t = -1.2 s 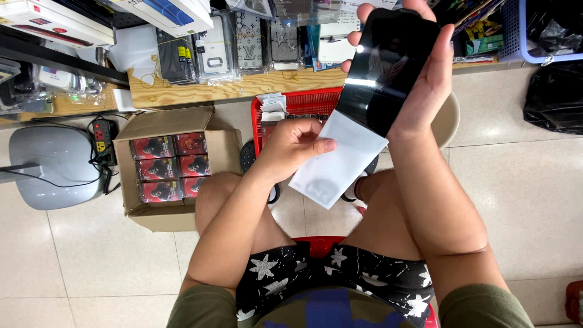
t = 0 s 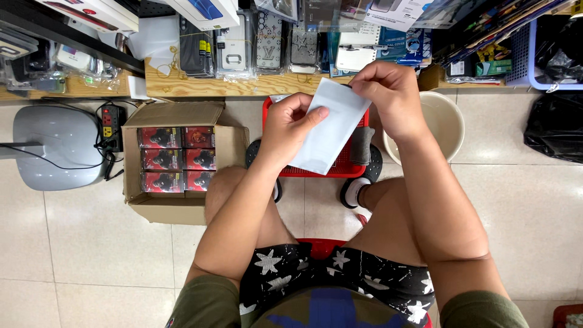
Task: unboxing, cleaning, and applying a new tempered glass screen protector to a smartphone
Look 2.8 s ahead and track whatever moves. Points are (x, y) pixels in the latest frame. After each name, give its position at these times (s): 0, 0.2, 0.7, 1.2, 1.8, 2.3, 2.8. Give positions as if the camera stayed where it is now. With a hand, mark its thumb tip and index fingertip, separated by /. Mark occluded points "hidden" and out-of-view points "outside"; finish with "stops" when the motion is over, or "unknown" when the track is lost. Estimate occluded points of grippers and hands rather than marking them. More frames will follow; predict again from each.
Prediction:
white translucent protective sleeve: (328, 126) (328, 128) (331, 143) (337, 145) (339, 139) (328, 125) (321, 115)
black tempered glass screen protector: hidden hidden (357, 104) (370, 93) (362, 99) hidden hidden
left hand: (326, 110)/(320, 114) (328, 112)/(322, 115) (335, 130)/(330, 129) (336, 128)/(339, 126) (326, 113)/(322, 117) (310, 99)/(306, 101) (302, 91)/(298, 94)
right hand: (357, 83)/(354, 86) (357, 88)/(352, 90) (391, 62)/(387, 63) (444, 37)/(388, 23) (421, 47)/(366, 63) (388, 73)/(340, 80) (342, 91)/(341, 58)

